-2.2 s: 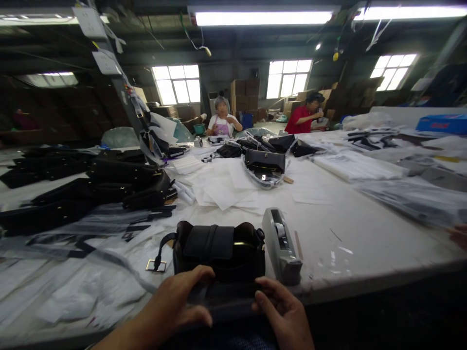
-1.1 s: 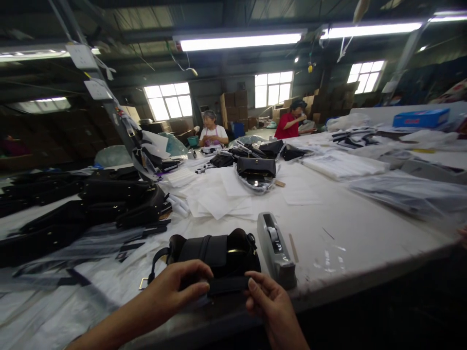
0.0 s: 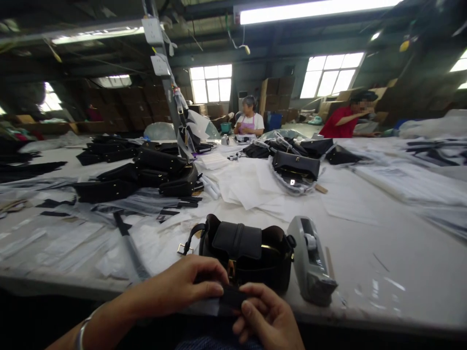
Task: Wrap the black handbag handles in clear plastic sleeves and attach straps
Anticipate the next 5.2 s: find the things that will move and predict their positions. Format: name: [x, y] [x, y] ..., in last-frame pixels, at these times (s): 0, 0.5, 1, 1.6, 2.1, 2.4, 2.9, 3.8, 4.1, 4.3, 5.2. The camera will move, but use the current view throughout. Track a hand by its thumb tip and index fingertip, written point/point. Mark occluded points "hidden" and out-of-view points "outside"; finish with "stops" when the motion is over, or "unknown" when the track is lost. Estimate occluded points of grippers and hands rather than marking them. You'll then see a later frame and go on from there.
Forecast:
black handbag: [246, 258] [250, 262] [254, 260] [249, 266] stops
black leather strap: [208, 303] [254, 233] [242, 241] [236, 237] [237, 252] [239, 253] [238, 256] [236, 261] [241, 249] [245, 245] [231, 252]
clear plastic sleeve: [201, 307] [210, 268] [222, 255] [226, 248] [234, 256] [235, 255] [235, 258] [235, 263] [238, 254] [243, 249] [226, 254]
left hand: [220, 290]/[227, 288] [279, 243]/[281, 235] [282, 237]/[281, 231] [288, 238]/[290, 236] [286, 237]/[290, 236] [284, 236]/[289, 237] [284, 234]/[288, 239] [285, 242]/[289, 245] [289, 241]/[285, 239] [287, 238]/[274, 236] [279, 240]/[268, 243]
right hand: [242, 301]/[238, 293] [302, 252]/[299, 236] [291, 245]/[286, 234] [281, 247]/[282, 234] [283, 248]/[281, 235] [280, 248]/[279, 233] [278, 246]/[282, 233] [281, 250]/[283, 238] stops

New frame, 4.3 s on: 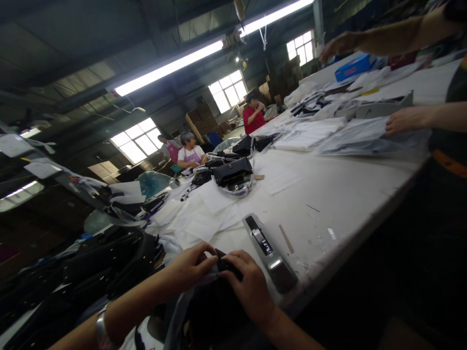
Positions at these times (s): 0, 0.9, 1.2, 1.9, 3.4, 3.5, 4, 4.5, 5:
black handbag: [210, 309] [212, 312] [218, 314] [222, 318] [205, 333] stops
black leather strap: [181, 303] [164, 327] [215, 276] hidden [199, 294] [199, 294] [201, 288] stops
clear plastic sleeve: [179, 311] [161, 334] hidden hidden [190, 294] [190, 293] [192, 287] hidden hidden
left hand: [219, 260]/[216, 263] [218, 265]/[214, 274] [226, 287]/[228, 266] [216, 300]/[217, 286] [209, 300]/[202, 277] [210, 300]/[204, 280] [209, 298]/[204, 283] [211, 295]/[208, 283] [207, 298]/[211, 292]
right hand: [224, 274]/[221, 261] [225, 274]/[221, 262] [226, 276]/[226, 269] [246, 289]/[249, 290] [218, 299]/[218, 297] [217, 299]/[219, 297] [216, 298]/[217, 297] [218, 294]/[220, 294] [214, 293]/[215, 295]

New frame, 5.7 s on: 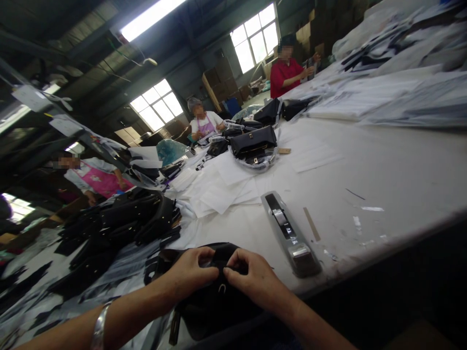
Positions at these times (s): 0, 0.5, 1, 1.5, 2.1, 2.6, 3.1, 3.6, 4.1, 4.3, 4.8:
black handbag: [215, 298] [217, 299] [219, 291] [208, 274] stops
black leather strap: [215, 262] [217, 262] [174, 292] [145, 330] [49, 299] [68, 281] [82, 278] outside hidden hidden [76, 320]
clear plastic sleeve: hidden hidden [174, 294] [155, 321] [31, 316] [70, 288] [15, 328] outside hidden hidden hidden
left hand: [219, 273]/[226, 264] [219, 271]/[224, 263] [184, 248]/[195, 247] [151, 329]/[168, 321] [21, 279]/[18, 270] outside outside outside unknown
right hand: [227, 271]/[230, 271] [224, 271]/[233, 275] [218, 272]/[214, 253] [177, 303]/[184, 291] [8, 327]/[66, 303] [176, 303]/[192, 280] [112, 272]/[145, 242] outside unknown

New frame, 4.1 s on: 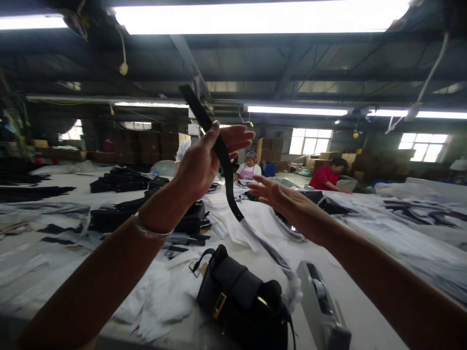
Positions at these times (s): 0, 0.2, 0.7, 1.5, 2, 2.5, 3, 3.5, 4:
black handbag: [242, 301] [242, 301] [242, 301] [231, 284] [231, 281] [232, 280] [238, 296] [240, 300] [241, 311]
black leather strap: [231, 190] [240, 178] [261, 250] [235, 248] [238, 243] [239, 247] [232, 226] [251, 242] [269, 248]
clear plastic sleeve: [274, 258] [248, 257] [236, 299] stops
left hand: [216, 123]/[244, 131] [229, 125]/[253, 127] [198, 271]/[200, 263] [208, 234]/[210, 226] [214, 230]/[217, 225] [214, 234]/[215, 228] [234, 240]/[234, 236] [240, 253]/[240, 250] [238, 259]/[235, 253]
right hand: [271, 190]/[252, 183] [242, 153]/[230, 166] [254, 212]/[256, 224] [234, 243]/[239, 253] [233, 237]/[238, 247] [236, 243]/[238, 252] [223, 226]/[221, 227] [280, 214]/[270, 217] [253, 244]/[249, 246]

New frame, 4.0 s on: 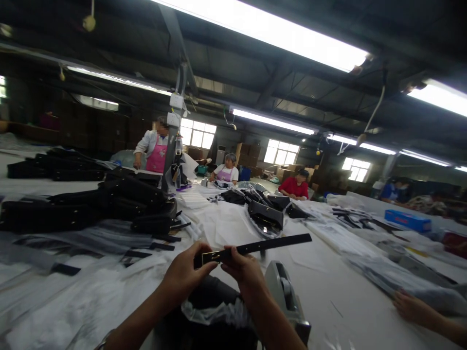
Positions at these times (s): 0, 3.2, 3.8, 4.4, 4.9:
black handbag: [212, 319] [203, 306] [214, 308] [175, 284] [199, 305]
black leather strap: [248, 249] [229, 250] [228, 266] [182, 256] [153, 240]
left hand: [215, 262]/[211, 255] [203, 257]/[203, 243] [206, 266]/[207, 250] [150, 256]/[150, 252] [74, 249]/[88, 251]
right hand: [232, 245]/[226, 247] [246, 208]/[246, 218] [209, 250]/[221, 264] unknown

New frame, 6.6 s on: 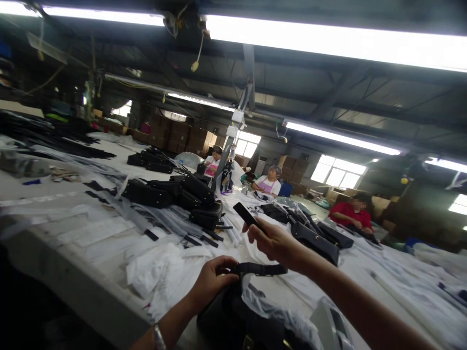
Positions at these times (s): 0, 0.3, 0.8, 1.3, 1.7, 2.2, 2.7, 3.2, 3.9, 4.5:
black handbag: [244, 323] [244, 319] [250, 323] [250, 329] [247, 325] [250, 326] [254, 321] [267, 327] [280, 320] [291, 316]
black leather strap: [264, 269] [261, 277] [267, 288] [238, 280] [234, 271] [221, 272] [236, 265] [245, 261] [285, 273] [295, 271]
clear plastic sleeve: [277, 316] [277, 316] [277, 316] [277, 316] [277, 316] [277, 316] [277, 316] [269, 282] [298, 258] [320, 264]
left hand: [238, 277]/[238, 265] [238, 279]/[237, 266] [239, 284]/[239, 271] [241, 288]/[241, 275] [233, 278]/[234, 264] [186, 273]/[181, 267] [217, 271]/[219, 251] [245, 256]/[245, 249] [285, 277]/[286, 283] [293, 281]/[282, 294]
right hand: [247, 226]/[245, 233] [247, 245]/[253, 262] [253, 266]/[257, 279] [245, 273]/[249, 285] [239, 288]/[237, 265] [245, 282]/[242, 270] [247, 275]/[240, 238] [296, 302]/[275, 286] [303, 272]/[292, 273] [315, 264]/[293, 264]

